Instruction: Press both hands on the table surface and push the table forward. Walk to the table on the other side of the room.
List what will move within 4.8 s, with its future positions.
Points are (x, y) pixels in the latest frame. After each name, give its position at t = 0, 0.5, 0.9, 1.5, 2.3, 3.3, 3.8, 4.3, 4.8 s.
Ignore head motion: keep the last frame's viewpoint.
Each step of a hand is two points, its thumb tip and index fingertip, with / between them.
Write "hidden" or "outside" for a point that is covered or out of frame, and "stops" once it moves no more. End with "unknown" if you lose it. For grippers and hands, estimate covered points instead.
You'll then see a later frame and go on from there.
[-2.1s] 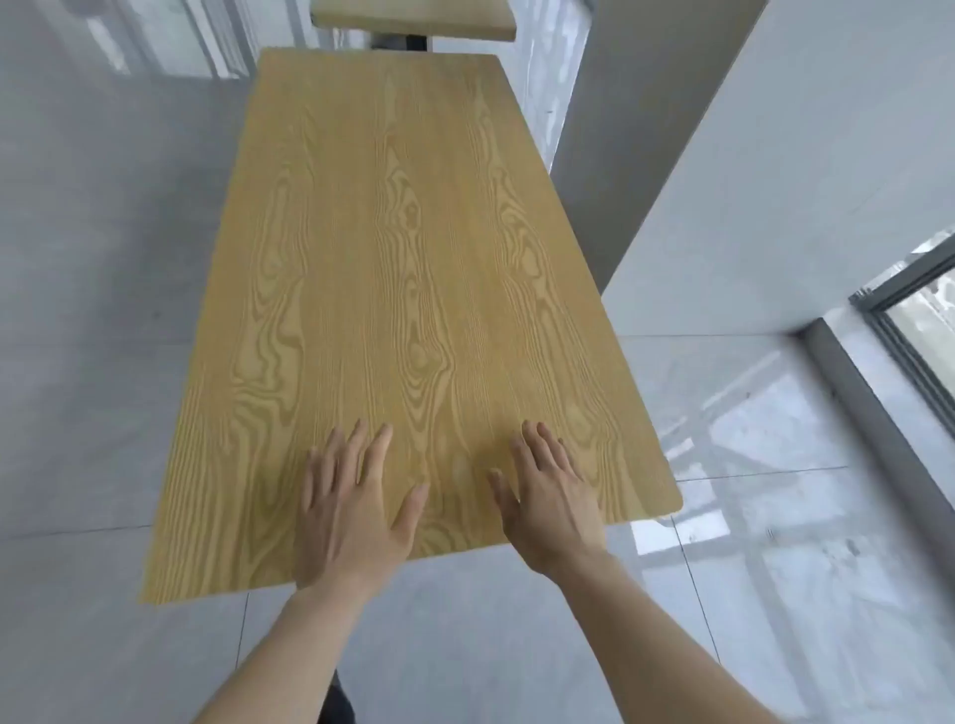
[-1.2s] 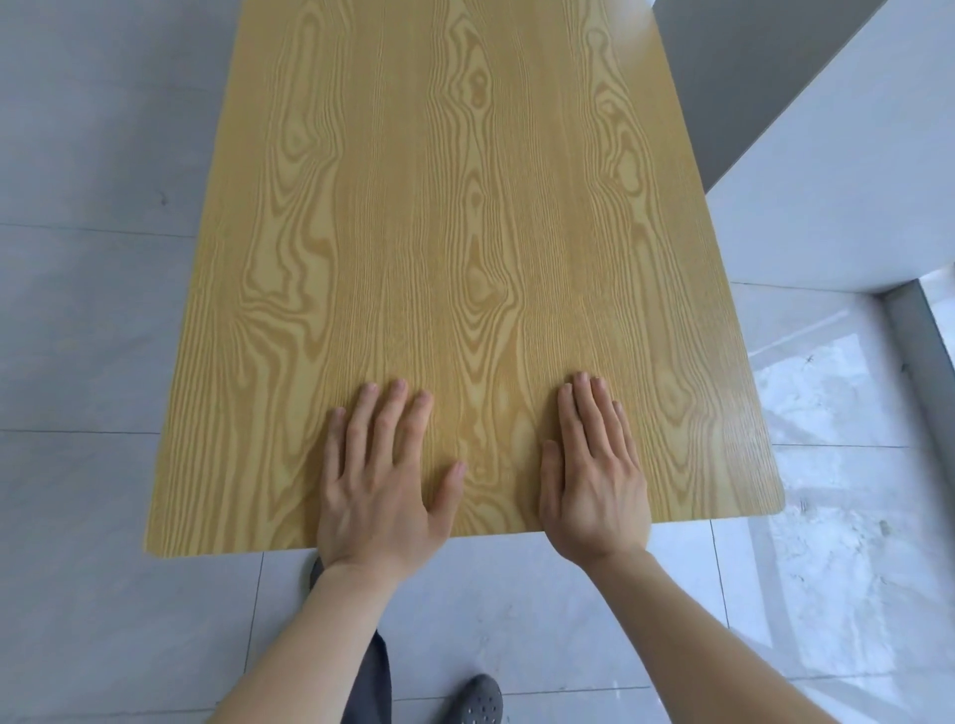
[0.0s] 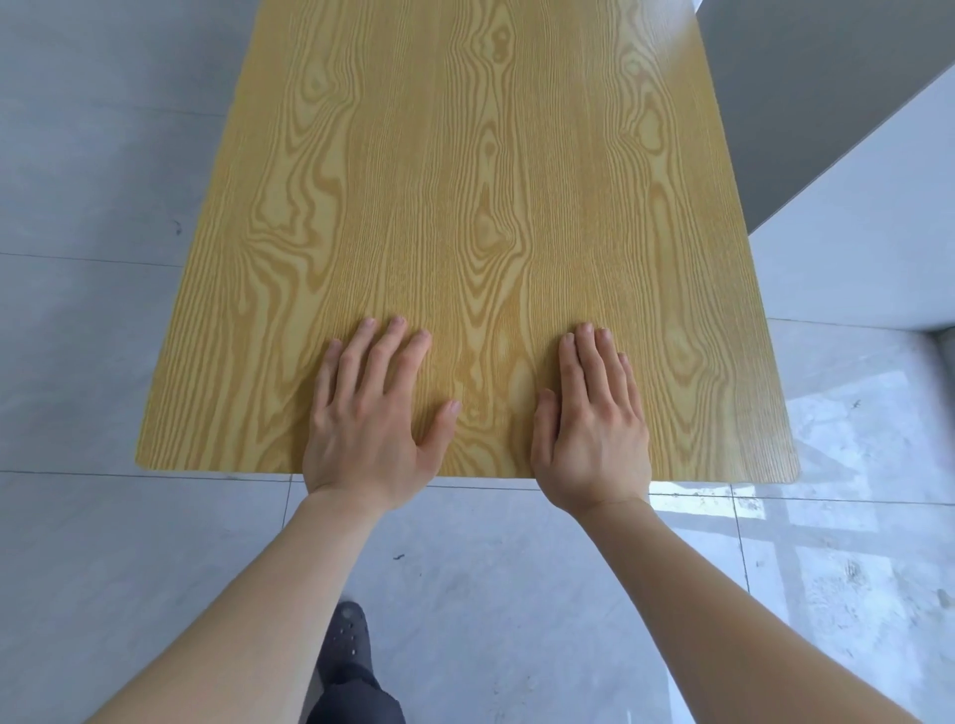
light wood-grain rectangular table: (480, 142) (472, 148) (468, 114) (525, 95) stops
left hand: (447, 396)/(414, 332) (444, 397)/(411, 333) (447, 392)/(414, 326) (355, 311)/(338, 250) outside outside outside outside outside
right hand: (556, 391)/(582, 339) (552, 389)/(577, 340) (551, 385)/(577, 336) (476, 349)/(508, 317) outside outside outside outside outside

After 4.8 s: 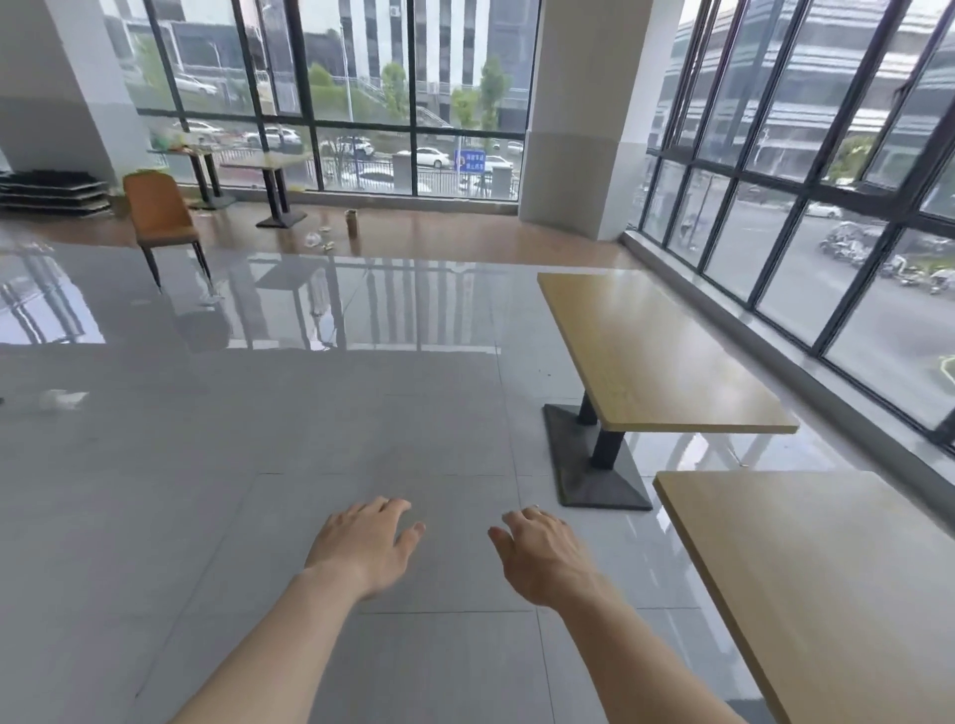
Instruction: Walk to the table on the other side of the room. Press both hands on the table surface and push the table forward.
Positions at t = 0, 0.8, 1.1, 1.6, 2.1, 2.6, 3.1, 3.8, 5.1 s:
light wood-grain rectangular table: (649, 343) (649, 343) (649, 343) (649, 343) (649, 343) (649, 343) (649, 343) (649, 343) (629, 355)
left hand: (420, 516)/(411, 497) (452, 281)/(450, 282) (464, 244)/(461, 247) (461, 220)/(458, 224) (478, 202)/(476, 206) (526, 186)/(526, 190) (593, 193)/(597, 198) (621, 222)/(628, 230) (599, 280)/(605, 285)
right hand: (496, 521)/(508, 521) (485, 288)/(490, 296) (493, 251)/(497, 258) (486, 226)/(489, 233) (498, 208)/(501, 214) (542, 195)/(544, 201) (601, 199)/(605, 206) (597, 227)/(598, 236) (573, 279)/(573, 284)

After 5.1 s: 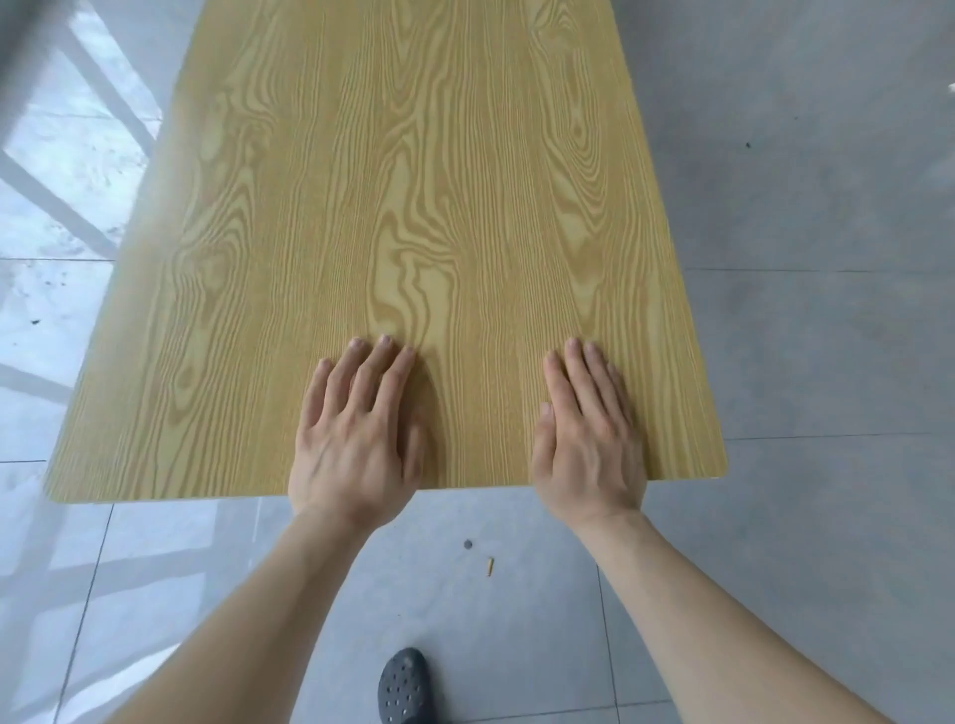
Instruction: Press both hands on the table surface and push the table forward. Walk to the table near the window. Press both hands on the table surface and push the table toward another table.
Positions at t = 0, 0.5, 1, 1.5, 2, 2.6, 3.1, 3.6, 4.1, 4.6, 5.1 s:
light wood-grain rectangular table: (410, 157) (407, 101) (412, 50) (408, 36) (379, 89) stops
left hand: (411, 414)/(398, 355) (409, 334)/(400, 282) (415, 267)/(406, 221) (417, 265)/(408, 222) (473, 231)/(452, 216) outside outside outside outside outside outside
right hand: (556, 405)/(562, 357) (545, 328)/(552, 285) (540, 261)/(547, 225) (538, 262)/(545, 226) (578, 240)/(586, 229) outside outside outside outside outside outside

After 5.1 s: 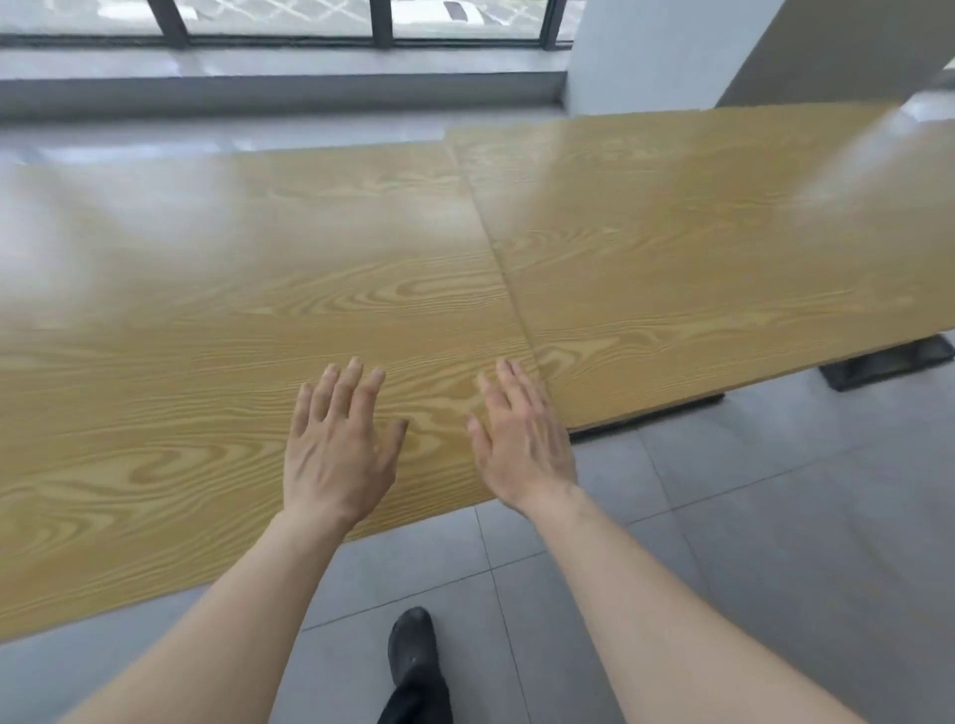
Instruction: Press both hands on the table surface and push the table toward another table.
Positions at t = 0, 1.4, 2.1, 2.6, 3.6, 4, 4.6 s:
light wood-grain rectangular table: (201, 343) (167, 275) (214, 193) (218, 267) (220, 333) (193, 347) (193, 347)
left hand: (402, 417)/(375, 368) (363, 314)/(345, 297) (314, 102)/(293, 89) (313, 104)/(299, 139) (341, 117)/(325, 136) (356, 139)/(341, 127) (400, 354)/(379, 323)
right hand: (473, 411)/(487, 368) (439, 298)/(445, 279) (366, 106)/(373, 92) (341, 105)/(365, 126) (370, 118)/(391, 135) (385, 128)/(393, 121) (434, 346)/(440, 317)

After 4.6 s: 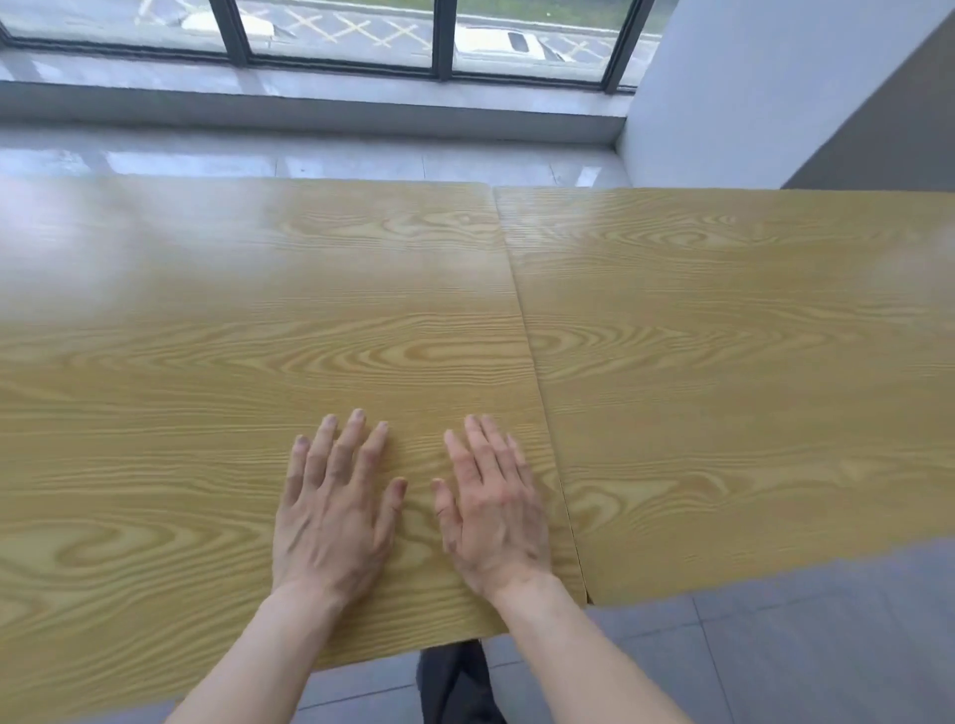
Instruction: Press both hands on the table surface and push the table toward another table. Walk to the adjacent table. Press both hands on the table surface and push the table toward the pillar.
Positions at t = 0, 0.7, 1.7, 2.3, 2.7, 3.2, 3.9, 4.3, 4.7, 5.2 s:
light wood-grain rectangular table: (187, 396) (196, 376) outside outside hidden hidden hidden hidden hidden hidden
left hand: (399, 483)/(380, 432) (413, 493)/(387, 438) (511, 626)/(436, 519) outside outside outside outside outside outside outside
right hand: (441, 478)/(454, 433) (456, 487)/(462, 436) (690, 673)/(683, 565) outside outside outside outside outside outside outside

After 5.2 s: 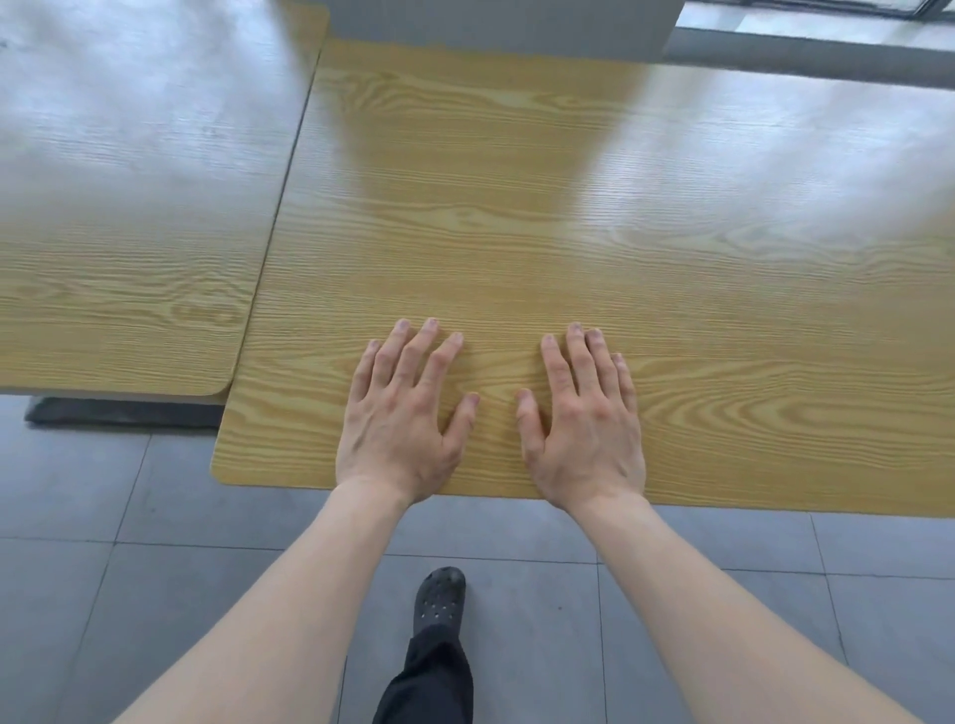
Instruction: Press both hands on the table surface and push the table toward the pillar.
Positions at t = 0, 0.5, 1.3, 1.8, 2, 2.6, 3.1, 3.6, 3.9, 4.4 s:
light wood-grain rectangular table: (664, 261) (642, 237) (663, 229) (701, 244) (701, 244) (701, 244) (607, 250) (575, 215) (572, 202) (578, 136)
left hand: (471, 392)/(454, 333) (474, 344)/(460, 290) (481, 319)/(468, 268) (467, 176)/(452, 130) (492, 64)/(476, 23) (503, 3)/outside (492, 26)/(469, 46) (460, 22)/(437, 37) (463, 27)/(438, 43) (419, 39)/(408, 33)
right hand: (530, 390)/(559, 340) (530, 349)/(561, 302) (535, 324)/(567, 283) (581, 199)/(602, 179) (593, 104)/(611, 92) (573, 28)/(595, 32) (533, 31)/(570, 65) (504, 33)/(542, 63) (509, 31)/(549, 61) (482, 65)/(505, 62)

